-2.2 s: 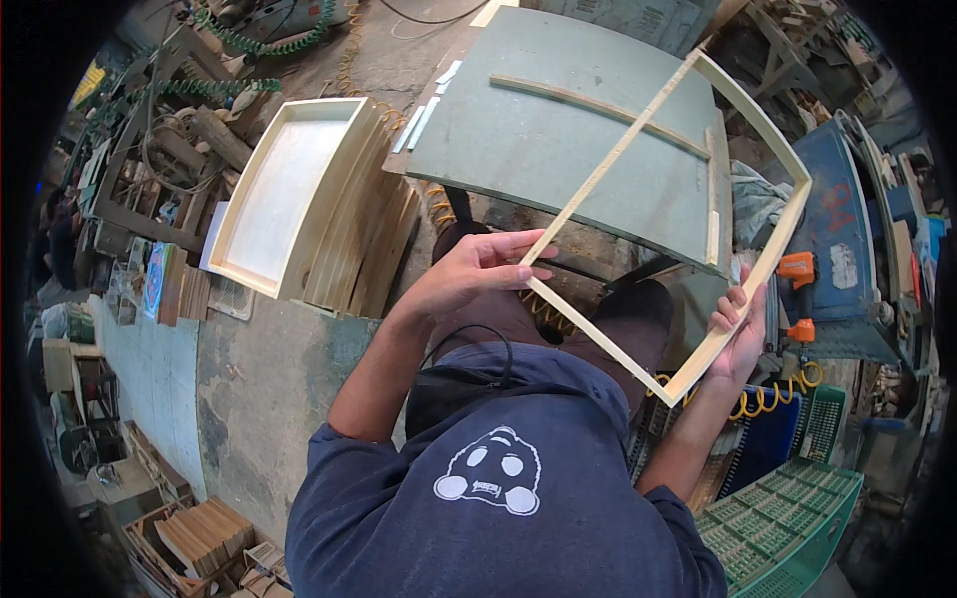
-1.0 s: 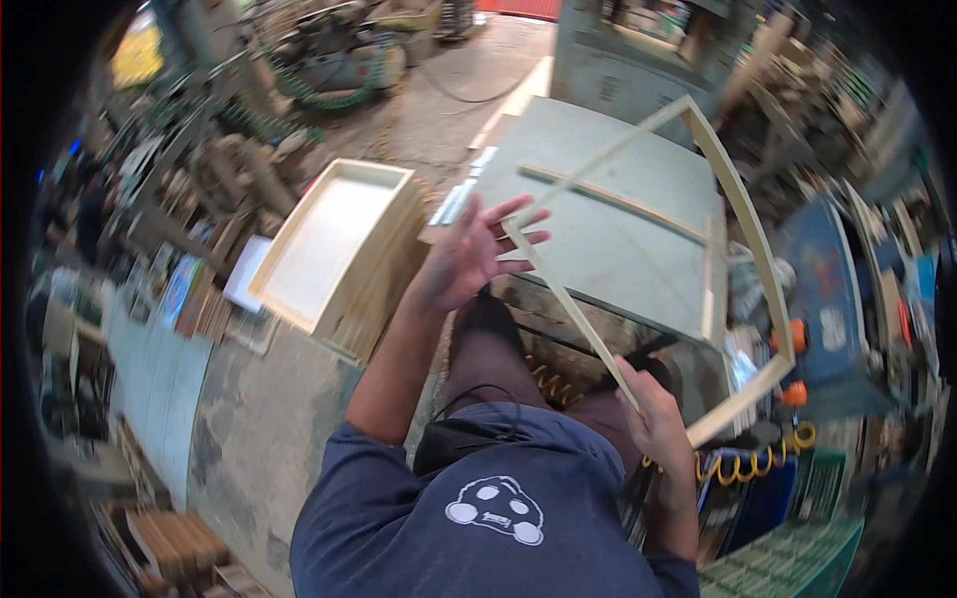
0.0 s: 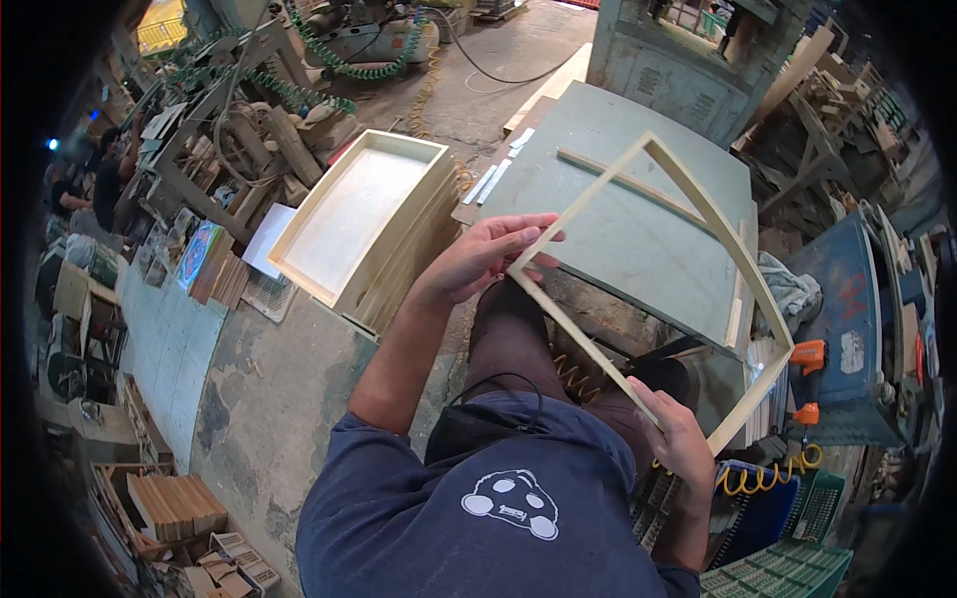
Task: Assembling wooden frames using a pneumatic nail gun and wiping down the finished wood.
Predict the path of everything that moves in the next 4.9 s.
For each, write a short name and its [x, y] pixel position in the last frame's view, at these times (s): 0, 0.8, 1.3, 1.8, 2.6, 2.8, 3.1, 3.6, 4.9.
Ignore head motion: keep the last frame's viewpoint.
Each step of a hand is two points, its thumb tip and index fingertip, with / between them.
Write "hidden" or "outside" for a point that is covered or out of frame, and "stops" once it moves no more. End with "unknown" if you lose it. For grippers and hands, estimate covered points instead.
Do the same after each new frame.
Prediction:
open rectangular wooden frame: [658, 292] [651, 293] [628, 301] [655, 310] [633, 341] [627, 343] [627, 336] [639, 334] [623, 335]
left hand: [534, 228]/[556, 219] [535, 238]/[550, 246] [490, 231]/[507, 236] [497, 228]/[517, 239] [517, 257]/[546, 229] [540, 278]/[550, 232] [543, 258]/[553, 227] [554, 269]/[572, 246] [536, 244]/[565, 260]
right hand: [642, 417]/[632, 379] [637, 427]/[626, 392] [734, 405]/[751, 386] [722, 440]/[733, 395] [763, 422]/[764, 385] [749, 418]/[763, 393] [750, 410]/[750, 390] [756, 418]/[753, 399] [751, 397]/[735, 388]

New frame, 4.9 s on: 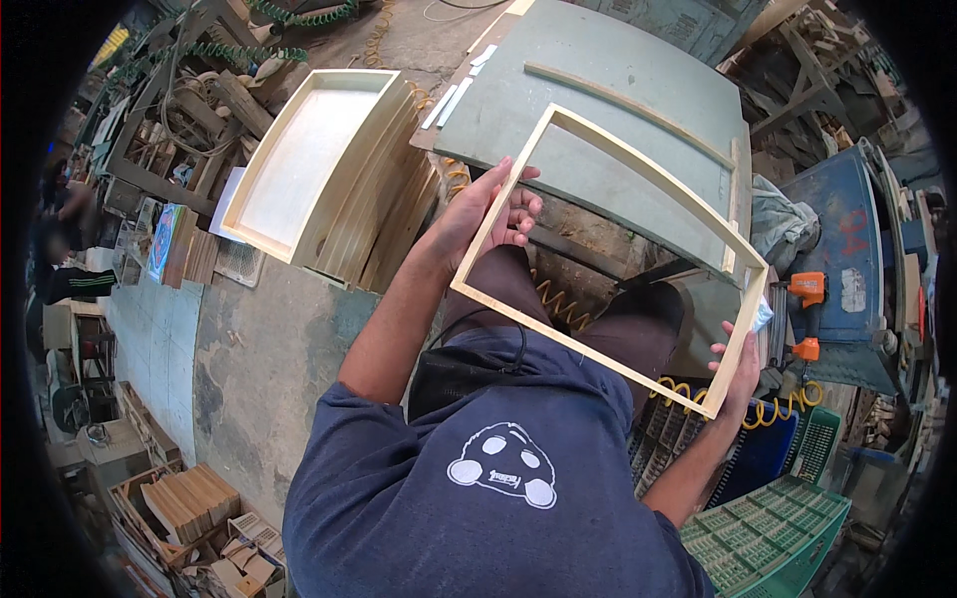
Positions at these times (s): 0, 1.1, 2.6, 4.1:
open rectangular wooden frame: [613, 260] [566, 152] [524, 183] [511, 178]
white plastic glue bag: [761, 314] [761, 314] [761, 314] [746, 297]
left hand: [506, 161]/[541, 178] [482, 167]/[484, 192] [450, 192]/[457, 216] [460, 197]/[459, 221]
right hand: [754, 332]/[735, 320] [741, 311]/[737, 310] [772, 343]/[777, 321] [755, 333]/[747, 337]

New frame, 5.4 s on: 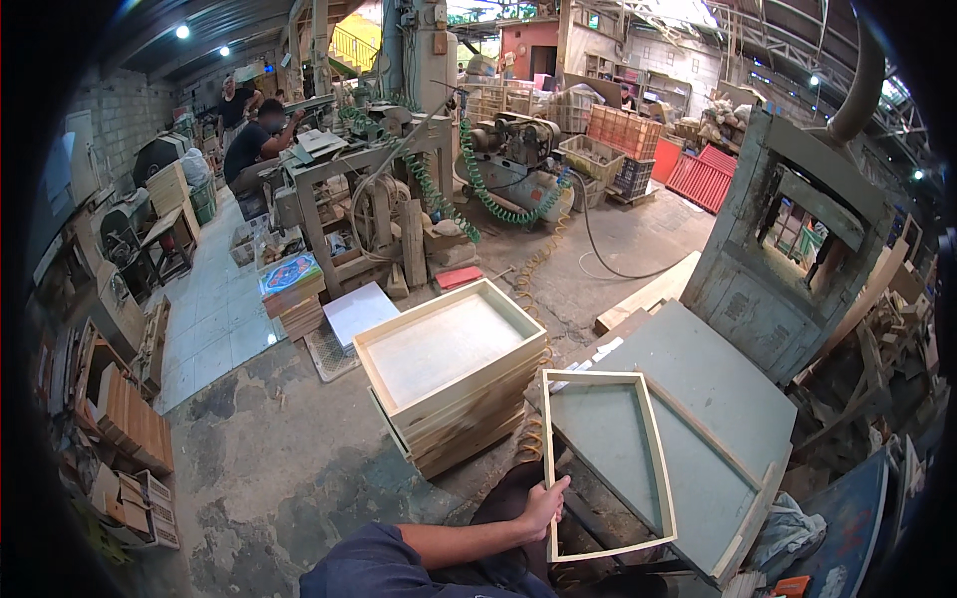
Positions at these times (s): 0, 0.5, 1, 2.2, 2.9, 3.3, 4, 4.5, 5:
open rectangular wooden frame: [606, 463] [613, 449] [620, 462] [628, 473] stops
white plastic glue bag: hidden hidden outside [651, 592] [648, 590] [645, 589] [632, 589] [620, 589] [602, 588]
left hand: [569, 476]/[559, 492] [575, 471]/[564, 487] [578, 480]/[565, 493] [586, 456]/[574, 477] stops
right hand: outside outside outside [668, 581]/[655, 579] [663, 579]/[652, 578] [658, 576]/[651, 575] [641, 575]/[638, 574] [627, 576]/[625, 572] [603, 575]/[607, 570]

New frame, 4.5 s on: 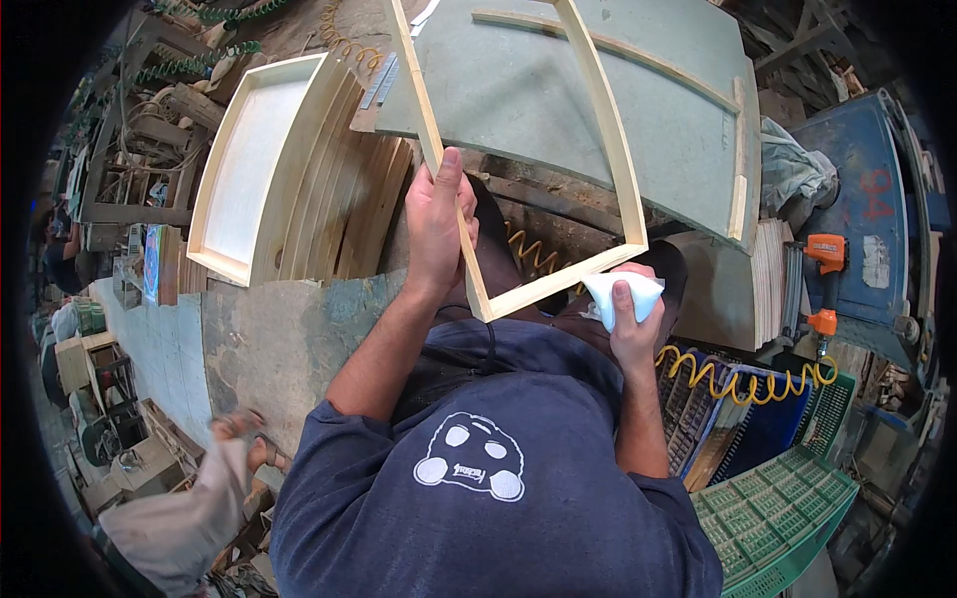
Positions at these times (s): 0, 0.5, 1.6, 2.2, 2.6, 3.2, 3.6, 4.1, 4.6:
open rectangular wooden frame: [517, 141] [512, 142] [508, 142] [528, 156] [586, 157] [591, 194] [526, 162] stops
white plastic glue bag: [622, 296] [596, 310] [559, 330] [635, 364] [656, 387] [675, 358] [662, 299] [713, 263] [709, 262]
right hand: [619, 281]/[616, 272] [584, 297]/[588, 284] [538, 325]/[553, 300] [671, 328]/[615, 340] [707, 366]/[657, 351] [721, 344]/[679, 324] [704, 280]/[661, 254] [734, 253]/[705, 251] [728, 248]/[704, 245]

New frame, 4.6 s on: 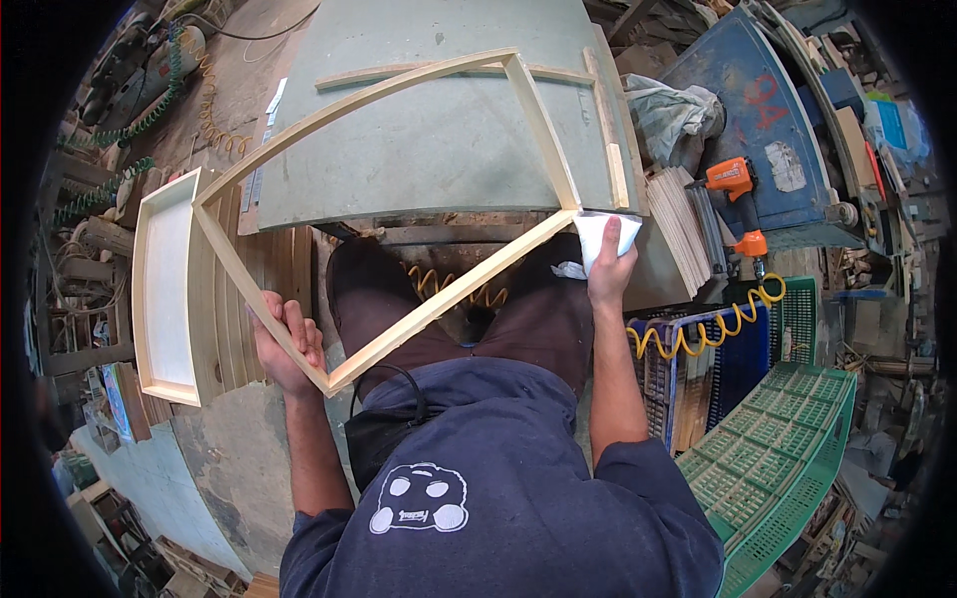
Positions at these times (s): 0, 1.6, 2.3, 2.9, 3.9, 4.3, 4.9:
open rectangular wooden frame: [389, 212] [385, 223] [376, 227] [373, 215] [378, 216] [362, 216] [481, 201]
white plastic glue bag: [604, 239] [535, 286] [482, 326] [427, 368] [444, 377] [482, 391] [531, 375]
left hand: [254, 305]/[277, 313] [252, 305]/[285, 313] [258, 301]/[292, 309] [270, 286]/[309, 299] [277, 277]/[313, 291] [268, 288]/[301, 291] [425, 303]/[459, 275]
right hand: [618, 219]/[595, 224] [536, 268]/[530, 263] [471, 312]/[473, 300] [409, 364]/[412, 343] [435, 357]/[426, 354] [527, 366]/[446, 385] [542, 373]/[514, 335]

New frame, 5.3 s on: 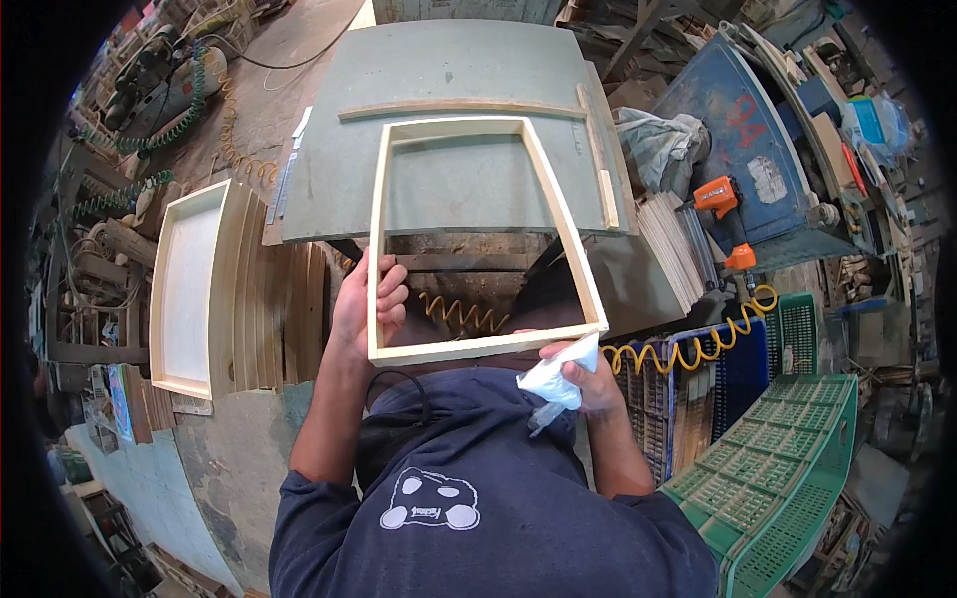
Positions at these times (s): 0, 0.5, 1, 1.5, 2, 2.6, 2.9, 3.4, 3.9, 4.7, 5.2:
open rectangular wooden frame: [478, 239] [375, 205] [371, 199] [372, 199] [371, 202] [366, 205] [364, 206] [363, 212] [375, 206] [432, 203] [414, 249]
white plastic glue bag: [558, 377] [546, 302] [550, 258] [542, 265] [525, 281] [499, 302] [476, 324] [447, 357] [496, 350] [514, 334] [547, 319]
left hand: [367, 246]/[386, 262] [310, 271]/[344, 286] [311, 272]/[346, 287] [312, 271]/[347, 286] [314, 269]/[349, 285] [314, 268]/[353, 290] [316, 266]/[353, 285] [319, 274]/[355, 289] [323, 272]/[355, 283] [446, 291]/[467, 273] [270, 287]/[295, 277]
right hand: [568, 362]/[541, 349] [573, 271]/[532, 272] [548, 237]/[540, 244] [537, 246]/[532, 249] [518, 264]/[518, 262] [489, 289]/[491, 283] [462, 316]/[466, 303] [434, 354]/[436, 337] [490, 335]/[471, 340] [520, 321]/[493, 296] [556, 298]/[523, 285]

